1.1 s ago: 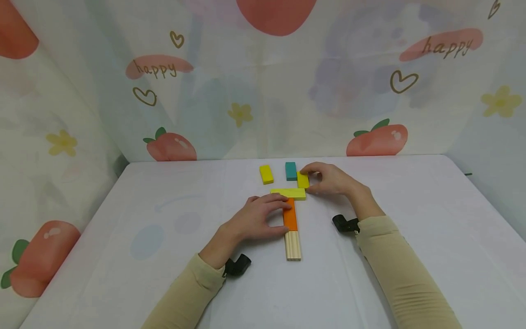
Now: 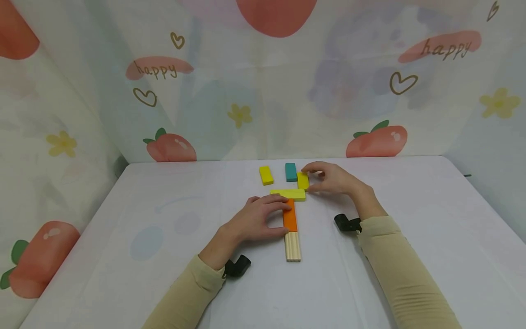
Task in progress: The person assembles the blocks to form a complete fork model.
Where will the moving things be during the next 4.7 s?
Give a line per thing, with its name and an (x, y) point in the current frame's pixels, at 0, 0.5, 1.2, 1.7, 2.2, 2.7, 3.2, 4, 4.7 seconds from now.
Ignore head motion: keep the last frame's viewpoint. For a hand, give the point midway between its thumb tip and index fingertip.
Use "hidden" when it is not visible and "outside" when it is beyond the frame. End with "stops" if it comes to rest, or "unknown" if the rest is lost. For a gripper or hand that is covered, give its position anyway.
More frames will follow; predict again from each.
right hand: (313, 180) (312, 172) (300, 171) (297, 172) stops

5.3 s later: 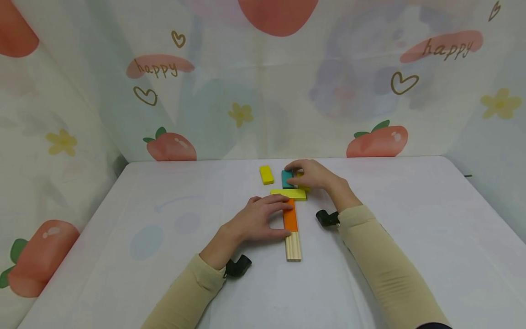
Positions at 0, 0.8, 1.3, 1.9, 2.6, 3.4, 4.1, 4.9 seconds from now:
left hand: (300, 220) (300, 220) (300, 219) (300, 219) (300, 219) (300, 219) (299, 215) (289, 201)
right hand: (296, 176) (295, 177) (295, 178) (295, 178) (294, 178) (295, 177) (305, 176) (310, 178)

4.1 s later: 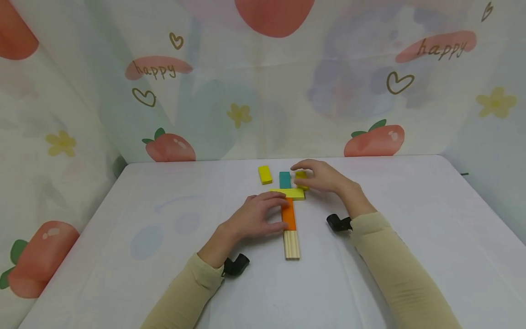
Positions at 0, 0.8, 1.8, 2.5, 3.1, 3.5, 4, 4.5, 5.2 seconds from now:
left hand: (297, 214) (288, 201) (279, 185) (277, 176) stops
right hand: (303, 175) (308, 177) (301, 184) (300, 186) (298, 187) stops

